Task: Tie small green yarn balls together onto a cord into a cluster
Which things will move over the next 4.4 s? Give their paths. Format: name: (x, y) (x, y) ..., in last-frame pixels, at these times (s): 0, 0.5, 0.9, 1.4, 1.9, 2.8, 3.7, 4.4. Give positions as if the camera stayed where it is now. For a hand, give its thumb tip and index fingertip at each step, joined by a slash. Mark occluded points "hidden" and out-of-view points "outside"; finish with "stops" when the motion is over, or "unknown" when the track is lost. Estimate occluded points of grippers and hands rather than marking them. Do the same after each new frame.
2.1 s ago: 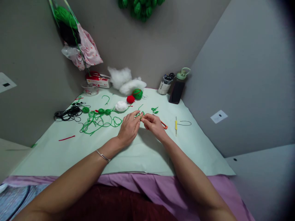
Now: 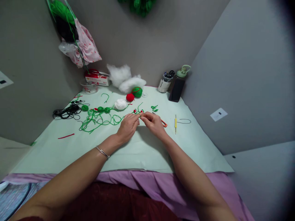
left hand: (138, 119)/(144, 118) (138, 119)/(145, 113) (137, 120)/(144, 115) (138, 120)/(144, 115) (138, 121)/(144, 116) (140, 117)/(139, 117) (138, 116)/(137, 117) (135, 114)/(135, 118)

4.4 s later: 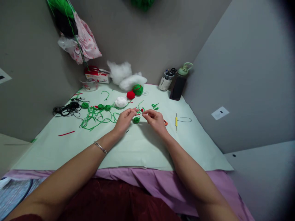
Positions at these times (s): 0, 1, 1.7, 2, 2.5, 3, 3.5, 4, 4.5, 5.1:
small green crocheted ball with yarn tail: (136, 120) (137, 120) (141, 127) (138, 127) (137, 130) stops
left hand: (136, 112)/(136, 116) (139, 111)/(141, 115) (143, 115)/(143, 121) (144, 115)/(143, 115) (144, 117)/(144, 119) (144, 119)/(143, 116) (145, 118)/(142, 118) (143, 115)/(142, 117) (148, 121)/(147, 124) (145, 120)/(141, 122)
right hand: (143, 114)/(143, 116) (143, 114)/(143, 116) (152, 107)/(153, 109) (143, 114)/(146, 117) (146, 112)/(148, 115) (146, 111)/(149, 114) (142, 114)/(145, 117) (146, 111)/(149, 115) stops

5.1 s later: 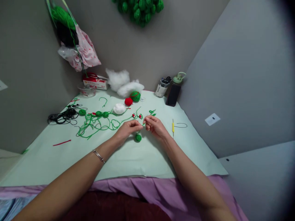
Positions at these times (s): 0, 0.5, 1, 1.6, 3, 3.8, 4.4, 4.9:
small green crocheted ball with yarn tail: (138, 138) (136, 132) (133, 130) (134, 131) (160, 124) (150, 124) (141, 124) (138, 126)
curly green crocheted stem: (153, 112) (153, 112) (153, 112) (153, 112) (153, 112) (152, 113) (139, 128) (137, 127)
left hand: (144, 127)/(140, 129) (139, 118)/(136, 122) (141, 120)/(138, 126) (143, 121)/(140, 127) (142, 124)/(140, 126) (138, 120)/(136, 122) (137, 119)/(136, 122) (140, 122)/(139, 121)

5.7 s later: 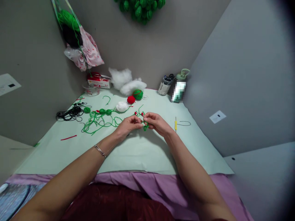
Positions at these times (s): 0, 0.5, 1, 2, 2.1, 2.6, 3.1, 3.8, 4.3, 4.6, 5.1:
small green crocheted ball with yarn tail: (146, 128) (147, 125) (142, 122) (142, 122) (142, 122) (142, 122) stops
curly green crocheted stem: (138, 126) (140, 129) (140, 125) (140, 117) (140, 116) (140, 117) stops
left hand: (144, 125)/(140, 124) (145, 124)/(144, 125) (142, 121)/(142, 119) stops

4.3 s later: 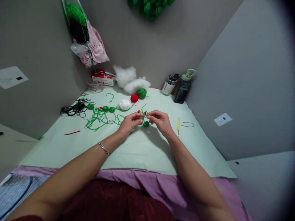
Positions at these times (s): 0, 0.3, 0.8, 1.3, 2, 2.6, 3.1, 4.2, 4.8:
small green crocheted ball with yarn tail: (146, 124) (146, 123) (146, 123) (146, 124) (145, 124) (144, 126) (145, 126) (141, 131) (138, 123)
left hand: (145, 121)/(144, 116) (145, 121)/(144, 116) (146, 121)/(145, 117) (143, 115)/(142, 115) (141, 115)/(139, 115) (147, 121)/(142, 120) (147, 121)/(145, 121) (149, 126)/(146, 127) (145, 119)/(143, 120)
right hand: (146, 116)/(147, 117) (146, 117)/(147, 117) (145, 118)/(144, 118) (147, 116)/(145, 121) (145, 116)/(144, 121) (146, 116)/(142, 116) (145, 119)/(146, 121) (157, 108)/(158, 112) (146, 118)/(144, 118)

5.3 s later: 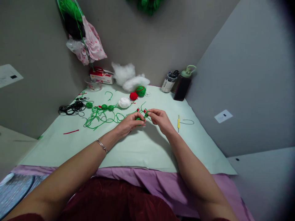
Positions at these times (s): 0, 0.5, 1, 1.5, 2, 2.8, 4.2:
small green crocheted ball with yarn tail: (139, 120) (139, 123) (138, 113) stops
left hand: (147, 123)/(143, 120) (145, 119)/(147, 116) (143, 115)/(142, 108) (141, 114)/(142, 108) (145, 119)/(145, 107) (142, 114)/(140, 110) (140, 108)/(140, 114)
right hand: (147, 113)/(146, 113) (147, 113)/(144, 113) (149, 110)/(149, 107) (149, 110)/(149, 110) (151, 109)/(151, 109) (149, 110)/(150, 111) (141, 118)/(137, 114)

